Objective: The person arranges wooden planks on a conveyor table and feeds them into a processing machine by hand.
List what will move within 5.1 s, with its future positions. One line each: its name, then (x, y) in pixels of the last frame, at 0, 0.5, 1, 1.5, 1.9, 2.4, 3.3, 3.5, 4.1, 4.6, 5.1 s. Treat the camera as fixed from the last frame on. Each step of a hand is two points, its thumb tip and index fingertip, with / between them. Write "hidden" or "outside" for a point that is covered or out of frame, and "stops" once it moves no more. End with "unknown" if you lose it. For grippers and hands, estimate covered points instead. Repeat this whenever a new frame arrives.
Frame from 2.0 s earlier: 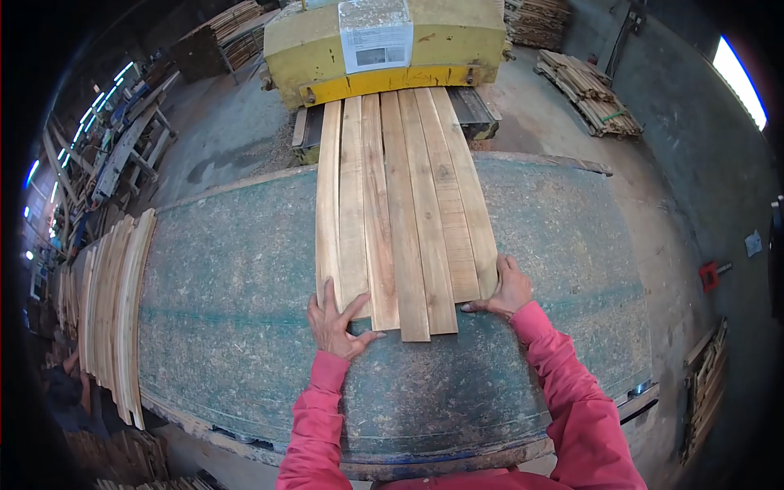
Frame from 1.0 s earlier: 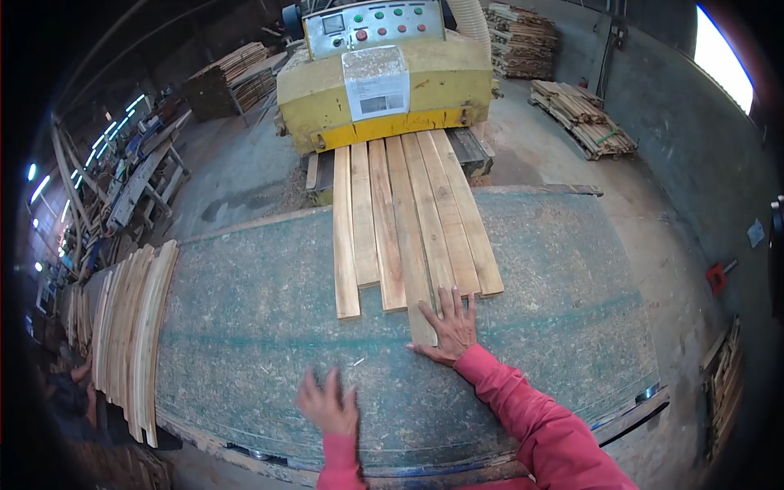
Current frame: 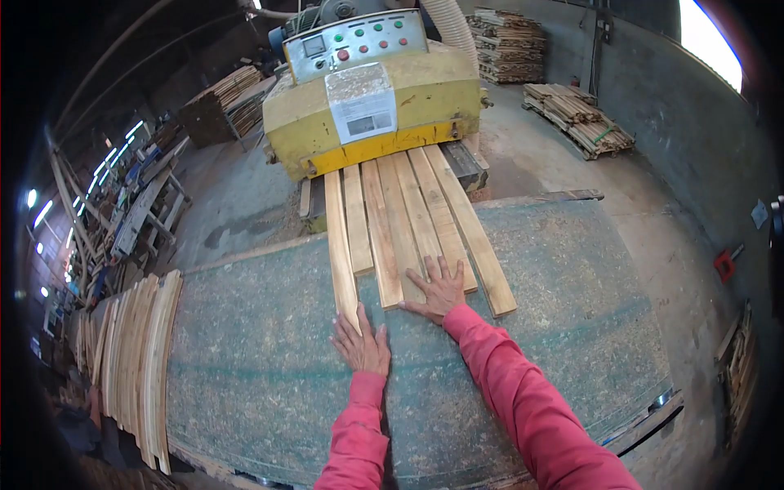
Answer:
bunch of wooden planks: (410, 223) (402, 217) (396, 204) (391, 202) (381, 180) stops
bunch of wooden planks: (149, 367) (149, 367) (149, 367) (149, 367) (149, 367) (149, 367) (161, 390) (160, 387) (177, 378) (185, 360) (240, 386)
left hand: (382, 331)/(356, 309) (383, 300)/(355, 276) (310, 389)/(288, 374) (298, 412)/(279, 401) (299, 414)/(276, 403) (224, 482)/(209, 477) (134, 421)/(132, 426) (129, 408)/(123, 409) (136, 370)/(131, 374) (149, 379)/(141, 384) (195, 399)/(181, 401)
right hand: (402, 305)/(410, 268) (396, 276)/(405, 245) (486, 290)/(502, 265) (460, 243)/(469, 228) (392, 295)/(404, 270) (293, 426)/(296, 404) (211, 421)/(217, 404) (206, 421)/(212, 404) (203, 420)/(214, 405) (193, 431)/(203, 408) outside/(269, 476)

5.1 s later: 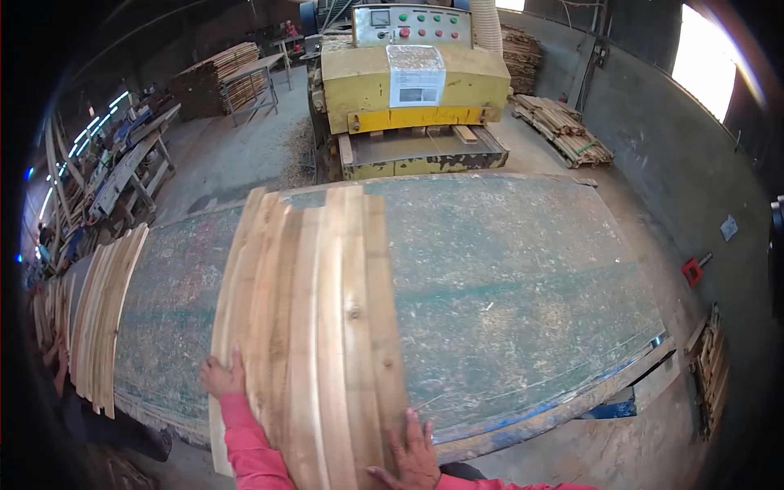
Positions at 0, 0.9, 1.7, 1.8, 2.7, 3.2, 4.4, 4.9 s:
bunch of wooden planks: (312, 325) (437, 353) (441, 336) (439, 342) (439, 317) (441, 280) (412, 191) (408, 183)
left hand: (236, 351)/(209, 357) outside (475, 487)/(484, 456) outside/(462, 467) (412, 482)/(373, 439) (433, 432)/(393, 382) (407, 259)/(374, 220) (399, 241)/(366, 205)
right hand: (370, 468)/(390, 424) outside/(540, 474) (517, 486)/(545, 433) (518, 487)/(550, 434) (505, 486)/(548, 424) (525, 434)/(554, 367) (479, 255)/(487, 210) (465, 235)/(478, 197)

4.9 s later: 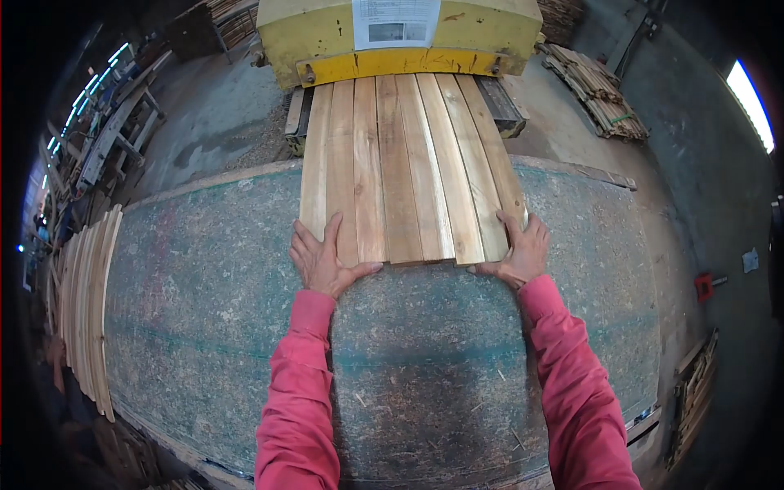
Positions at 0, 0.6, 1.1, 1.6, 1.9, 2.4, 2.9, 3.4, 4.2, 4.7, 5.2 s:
bunch of wooden planks: (408, 159) (408, 137) (408, 137) (408, 137) (408, 137) (408, 137) (408, 137) (408, 137) hidden hidden hidden
bunch of wooden planks: (91, 306) (91, 306) (91, 306) (91, 306) (91, 306) (91, 306) (91, 306) (109, 344) (133, 374) (128, 371) (159, 395)
three pale wooden planks: hidden hidden hidden hidden hidden hidden (69, 348) (81, 344) (89, 358) (83, 361) (98, 394)
left hand: (379, 270)/(335, 214) (367, 338)/(348, 309) outside outside outside (98, 443)/(89, 433) (82, 388)/(72, 381) (80, 361)/(75, 361) (88, 342)/(88, 345) (89, 363)/(87, 364) (104, 392)/(102, 389)
right hand: (474, 271)/(503, 215) (444, 365)/(462, 324) outside outside outside (122, 432)/(122, 429) (140, 471)/(144, 471) (108, 407)/(111, 398) (108, 399)/(119, 392) (114, 417)/(121, 404) (161, 476)/(175, 468)

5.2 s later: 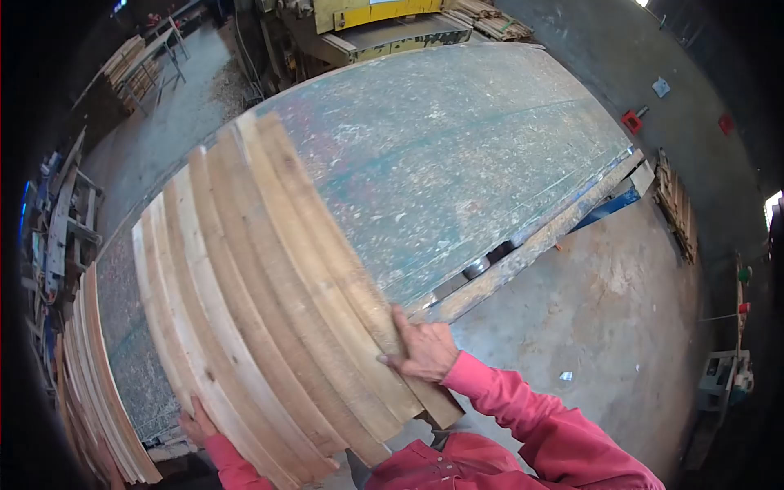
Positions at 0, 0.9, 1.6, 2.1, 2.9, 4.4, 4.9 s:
bunch of wooden planks: (300, 288) (494, 143) (519, 140) (530, 137) (551, 124) (463, 39) (449, 35)
three pale wooden planks: (202, 337) (409, 179) (434, 168) (391, 181) stops
left hand: (193, 394)/(185, 407) (444, 194)/(402, 200) (572, 244)/(543, 234) (522, 266)/(516, 268) (601, 241)/(575, 212) (490, 99)/(464, 80) (468, 87)/(443, 68)
right hand: (383, 358)/(400, 304) (573, 175)/(581, 161) (612, 231)/(601, 186) (624, 233)/(607, 193) (619, 218)/(610, 176) (514, 88)/(508, 69) (493, 74)/(487, 58)

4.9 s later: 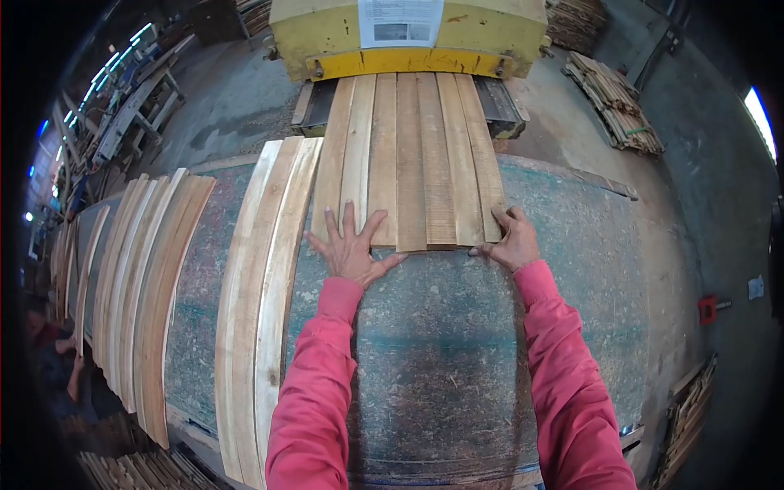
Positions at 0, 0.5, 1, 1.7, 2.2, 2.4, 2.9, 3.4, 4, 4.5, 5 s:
bunch of wooden planks: (410, 157) (363, 142) (363, 142) (363, 142) (363, 142) (363, 142) (363, 142) (363, 142) (363, 142) hidden hidden
left hand: (403, 261)/(381, 213) (293, 391)/(271, 369) outside outside outside outside outside outside outside outside outside
right hand: (476, 251)/(495, 211) (475, 376)/(482, 376) outside outside outside outside outside outside outside outside outside

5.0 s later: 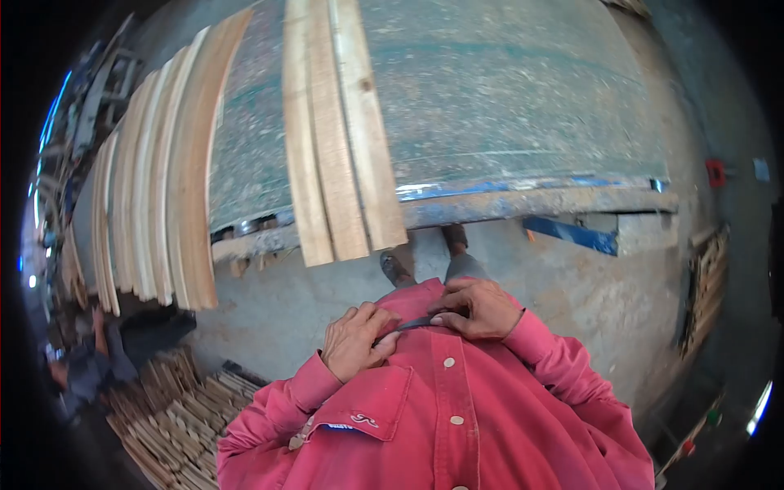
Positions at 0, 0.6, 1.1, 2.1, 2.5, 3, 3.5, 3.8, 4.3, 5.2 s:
left hand: (396, 338)/(394, 317) (358, 381)/(354, 357) (360, 365)/(352, 339) (364, 336)/(362, 316) (391, 343)/(402, 299) (384, 336)/(407, 301) (409, 308)/(424, 299) (385, 304)/(403, 298) (374, 305)/(382, 299) (351, 314)/(354, 302)
right hand: (443, 321)/(439, 309) (419, 343)/(409, 331) (394, 333)/(381, 318) (392, 319)/(387, 316) (438, 296)/(435, 291) (438, 297)/(435, 289) (434, 299)/(438, 289) (453, 305)/(445, 292) (363, 315)/(367, 306) (346, 310)/(361, 292)

